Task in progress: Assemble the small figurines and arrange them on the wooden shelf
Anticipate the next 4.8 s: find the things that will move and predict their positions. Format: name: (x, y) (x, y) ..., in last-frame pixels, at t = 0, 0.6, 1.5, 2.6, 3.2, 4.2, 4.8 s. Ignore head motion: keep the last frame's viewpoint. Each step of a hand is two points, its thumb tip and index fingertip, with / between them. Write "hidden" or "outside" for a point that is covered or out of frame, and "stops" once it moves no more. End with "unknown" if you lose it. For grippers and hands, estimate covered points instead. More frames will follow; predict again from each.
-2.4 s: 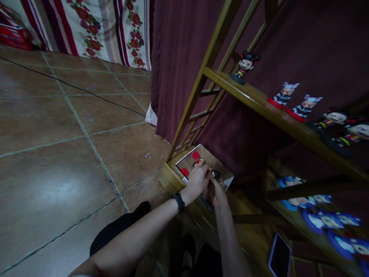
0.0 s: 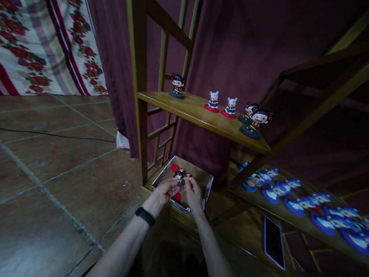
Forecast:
small black-haired figurine with dark base: (180, 178) (180, 178) (188, 182) (182, 180) (184, 178) (187, 180) (195, 185)
left hand: (180, 182)/(178, 180) (178, 181)/(177, 178) (184, 184)/(182, 178) (180, 181)/(178, 177) (185, 183)/(183, 181) (186, 188)/(187, 182) (186, 190)/(191, 182)
right hand: (187, 182)/(184, 179) (185, 183)/(185, 178) (186, 184)/(186, 177) (184, 184)/(187, 174) (185, 183)/(185, 179) (188, 185)/(189, 181) (191, 188)/(193, 181)

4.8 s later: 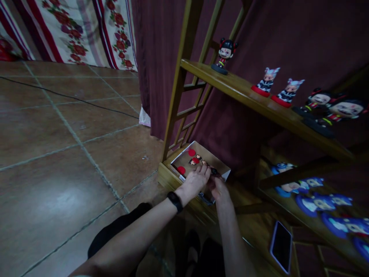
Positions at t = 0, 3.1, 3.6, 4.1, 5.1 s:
small black-haired figurine with dark base: (213, 172) (179, 183) (183, 183) (178, 194) (194, 238)
left hand: (205, 176)/(211, 169) (182, 191)/(182, 181) (184, 197)/(185, 184) (179, 214)/(181, 196) (198, 266)/(200, 240)

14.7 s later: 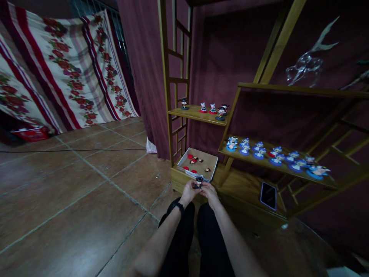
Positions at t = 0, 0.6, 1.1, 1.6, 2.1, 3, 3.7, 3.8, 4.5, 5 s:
left hand: (201, 191)/(198, 185) (200, 191)/(200, 184) (200, 190)/(201, 183) (202, 189)/(204, 183) (206, 190)/(207, 185) (199, 187)/(201, 184) (199, 185)/(202, 183) stops

